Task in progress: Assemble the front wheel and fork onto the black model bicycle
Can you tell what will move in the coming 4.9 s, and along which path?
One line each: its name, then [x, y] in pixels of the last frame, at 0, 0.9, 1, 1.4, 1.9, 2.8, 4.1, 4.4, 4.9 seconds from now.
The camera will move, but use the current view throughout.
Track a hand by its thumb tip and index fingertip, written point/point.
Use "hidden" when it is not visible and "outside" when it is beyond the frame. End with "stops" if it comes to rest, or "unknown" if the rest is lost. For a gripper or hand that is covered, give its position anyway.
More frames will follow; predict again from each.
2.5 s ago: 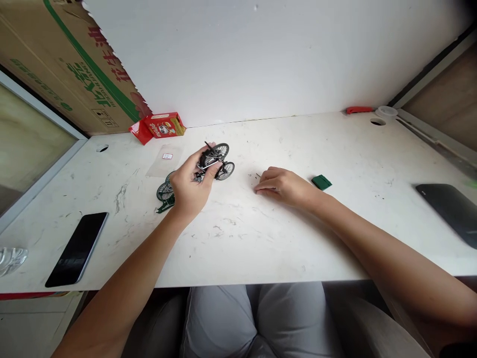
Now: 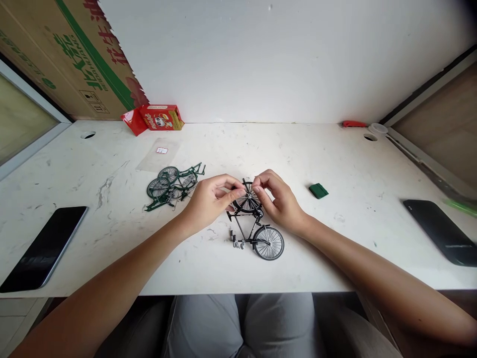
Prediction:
small black screwdriver: hidden [269, 189] [269, 189] [269, 189] [269, 189] hidden [263, 183] [271, 170] [257, 191]
right hand: [256, 188]/[254, 190] [255, 190]/[253, 190] [254, 191]/[251, 190] [251, 193]/[248, 193] [250, 195]/[246, 193] [249, 194]/[248, 192] [271, 187]/[274, 190] [273, 170]/[270, 171] [266, 184]/[263, 186]

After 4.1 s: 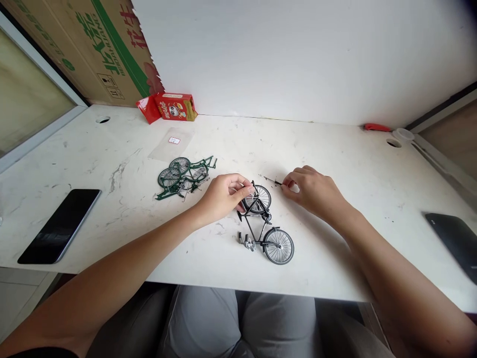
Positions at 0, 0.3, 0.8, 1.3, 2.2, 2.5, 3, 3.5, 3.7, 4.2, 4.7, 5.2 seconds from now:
small black screwdriver: [276, 182] [288, 169] [273, 189] [272, 191] [274, 191] [274, 191] [273, 191] [274, 192] stops
right hand: [284, 186]/[286, 190] [290, 169]/[286, 170] [283, 183]/[278, 184] [278, 187]/[275, 190] [279, 187]/[274, 189] [279, 186]/[275, 189] [275, 189]/[273, 190] [279, 188]/[274, 191] [279, 188]/[273, 191] [277, 192]/[271, 194] [271, 193]/[278, 196] [279, 191]/[289, 201]

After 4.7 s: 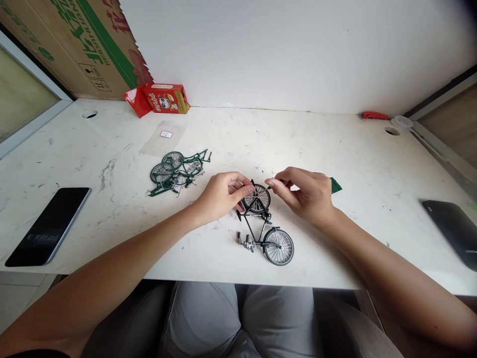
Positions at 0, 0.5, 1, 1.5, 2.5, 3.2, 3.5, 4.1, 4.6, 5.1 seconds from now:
black model bicycle: [262, 224] [262, 224] [262, 224] [262, 223] [262, 212] [247, 161] [245, 159] [244, 157] [245, 156] [248, 160]
small black screwdriver: [271, 186] [271, 187] [273, 185] [268, 184] [271, 181] [269, 167] [266, 168] [267, 168] [273, 168] [267, 174]
left hand: [256, 186]/[252, 188] [256, 188]/[251, 190] [258, 188]/[252, 190] [257, 188]/[252, 189] [255, 182]/[250, 183] [243, 160]/[230, 141] [242, 162]/[235, 148] [240, 165]/[237, 151] [243, 169]/[246, 155] [245, 171]/[247, 157]
right hand: [268, 185]/[275, 188] [276, 182]/[286, 193] [277, 177]/[278, 187] [273, 182]/[268, 173] [273, 178]/[280, 180] [280, 184]/[273, 174] [275, 182]/[271, 181] [276, 173]/[272, 187] [289, 165]/[289, 189] [270, 179]/[279, 194]

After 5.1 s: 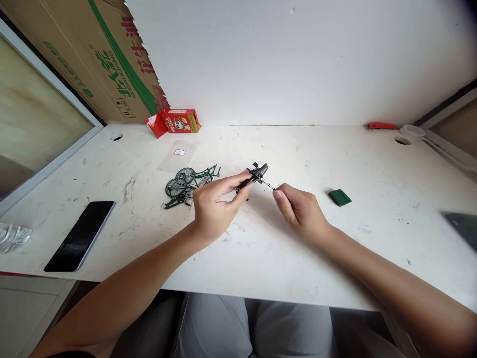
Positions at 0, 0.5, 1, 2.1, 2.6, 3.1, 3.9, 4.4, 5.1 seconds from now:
black model bicycle: [253, 177] [253, 176] [251, 177] [252, 177] [255, 177] [254, 172] [283, 167] [267, 175] [263, 179]
small black screwdriver: [272, 188] [271, 189] [269, 185] [270, 188] [273, 191] [295, 173] [353, 155] [327, 165] [307, 166]
left hand: [251, 186]/[252, 174] [251, 187]/[256, 178] [249, 185]/[254, 175] [250, 187]/[255, 177] [249, 188]/[262, 181] [242, 183]/[256, 176] [270, 206]/[249, 165] [258, 184]/[254, 180] [253, 177]/[251, 178]
right hand: [275, 193]/[284, 207] [277, 188]/[283, 211] [275, 190]/[279, 194] [274, 185]/[273, 200] [276, 185]/[273, 203] [298, 178]/[292, 196] [307, 164]/[334, 174] [295, 172]/[315, 179] [271, 194]/[290, 183]

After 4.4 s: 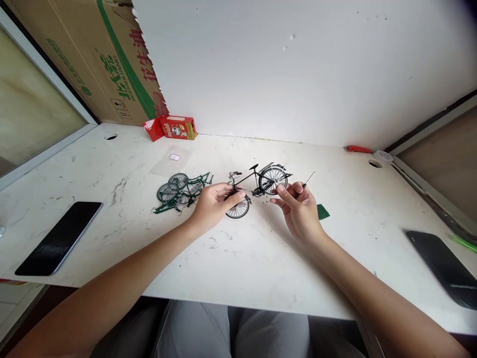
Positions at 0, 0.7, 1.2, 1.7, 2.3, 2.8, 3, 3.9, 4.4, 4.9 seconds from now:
black model bicycle: [255, 187] [251, 191] [252, 193] [250, 193] [249, 193] [247, 190] [245, 190] [242, 189] [240, 183] [254, 161]
small black screwdriver: [307, 182] [290, 182] [290, 183] [290, 186] [292, 186] [295, 183] [314, 178] [299, 184] [300, 183] [304, 179]
left hand: [247, 195]/[244, 190] [242, 188]/[241, 188] [244, 191]/[238, 192] [248, 196]/[234, 195] [247, 198]/[232, 196] [244, 194]/[230, 192] [242, 195]/[230, 191] [240, 191]/[230, 189] [239, 185]/[228, 182] [257, 161]/[246, 159]
right hand: [280, 186]/[297, 193] [258, 205]/[275, 195] [256, 207]/[272, 196] [258, 206]/[281, 199] [257, 207]/[282, 201] [264, 199]/[286, 195] [280, 186]/[301, 189] [275, 191]/[293, 195] [283, 185]/[294, 191] [286, 184]/[298, 189]

